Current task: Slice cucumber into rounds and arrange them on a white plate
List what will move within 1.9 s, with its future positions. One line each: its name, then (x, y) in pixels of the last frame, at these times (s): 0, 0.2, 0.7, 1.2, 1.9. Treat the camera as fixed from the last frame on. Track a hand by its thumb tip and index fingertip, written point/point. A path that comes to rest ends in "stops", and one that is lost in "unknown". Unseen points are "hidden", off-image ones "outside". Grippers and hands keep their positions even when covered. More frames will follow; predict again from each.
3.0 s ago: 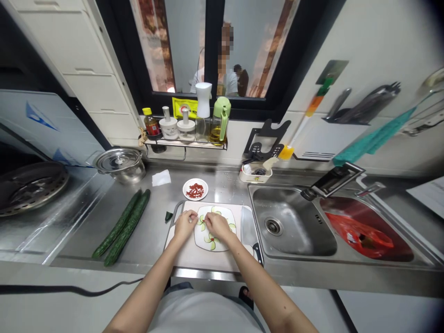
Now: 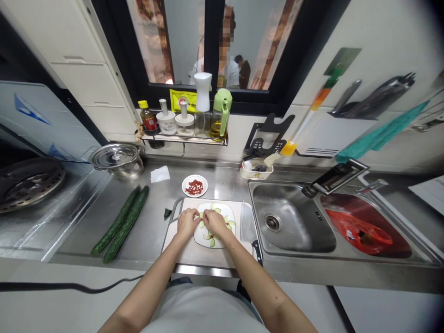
left hand: (199, 218)/(198, 216) (198, 218)/(198, 216) (188, 217)/(189, 214) (190, 224)/(189, 221) (197, 234)/(197, 227)
right hand: (205, 216)/(204, 218) (206, 216)/(205, 218) (234, 211)/(232, 213) (239, 230)/(237, 230) (234, 236)/(234, 231)

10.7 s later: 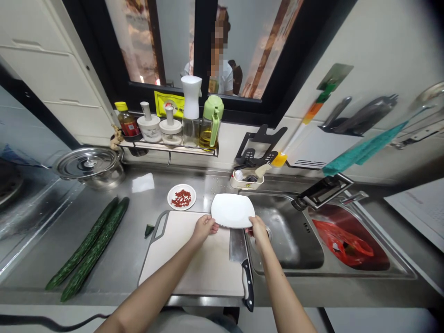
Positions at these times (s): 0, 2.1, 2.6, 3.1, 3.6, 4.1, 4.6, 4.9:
empty white square plate: (232, 211) (214, 199) stops
black-handled kitchen knife: (241, 257) (241, 257) (241, 257) (241, 255) (242, 254) (242, 251) (214, 246) (204, 246)
small cucumber end piece: (149, 230) (149, 230) (149, 230) (148, 229) (160, 225) (185, 237) (187, 239) (189, 240)
left hand: (218, 217)/(214, 222) (203, 208)/(199, 209) (181, 215)/(180, 216) (152, 230)/(147, 224) (160, 229)/(157, 223) (185, 241)/(184, 236) (187, 242)/(188, 236) (188, 242)/(190, 238)

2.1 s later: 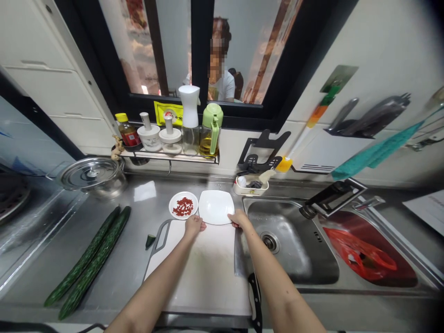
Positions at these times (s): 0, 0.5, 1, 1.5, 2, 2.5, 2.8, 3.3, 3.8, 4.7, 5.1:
black-handled kitchen knife: (243, 268) (243, 268) (246, 269) (247, 268) (246, 265) (216, 260) (206, 259) (203, 262) (200, 265) (198, 262) (198, 261)
small cucumber end piece: (150, 241) (150, 241) (149, 240) (160, 236) (186, 249) (189, 251) (190, 252) stops
left hand: (205, 217)/(201, 218) (182, 226)/(181, 226) (152, 241)/(148, 235) (161, 240)/(157, 234) (186, 254)/(185, 247) (189, 255)/(190, 248) (189, 255)/(192, 250) (191, 257)/(195, 254) stops

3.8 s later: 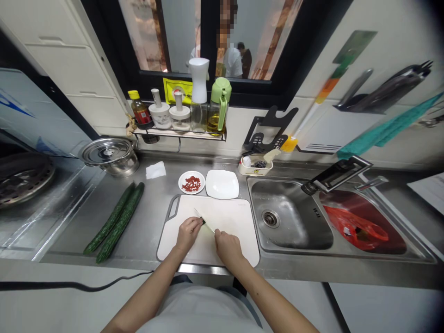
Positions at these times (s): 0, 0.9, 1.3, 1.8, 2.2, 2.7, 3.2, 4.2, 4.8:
right hand: (220, 237)/(218, 237) (217, 236)/(214, 236) (216, 235)/(213, 235) (215, 232)/(212, 233) stops

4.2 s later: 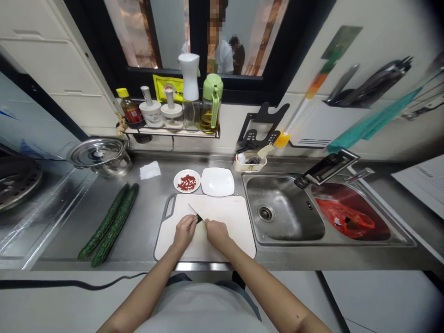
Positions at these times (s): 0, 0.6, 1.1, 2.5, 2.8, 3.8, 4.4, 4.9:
black-handled kitchen knife: (203, 220) (204, 221) (204, 221) (210, 226) (214, 221) (225, 226) (227, 224) (226, 223)
thin round cucumber slice: hidden hidden hidden hidden hidden (207, 221) (181, 200) (181, 198)
left hand: (196, 220)/(199, 220) (196, 221)/(199, 220) (196, 220)/(198, 220) (196, 220)/(198, 219) (194, 220)/(195, 217) (206, 219)/(206, 216) (182, 199)/(179, 199) (179, 197)/(179, 197)
right hand: (211, 227)/(207, 226) (212, 228)/(208, 227) (211, 226)/(207, 225) (220, 234)/(216, 232) (224, 230)/(221, 230) (226, 229)/(218, 219) (236, 230)/(230, 221) (235, 227)/(230, 221)

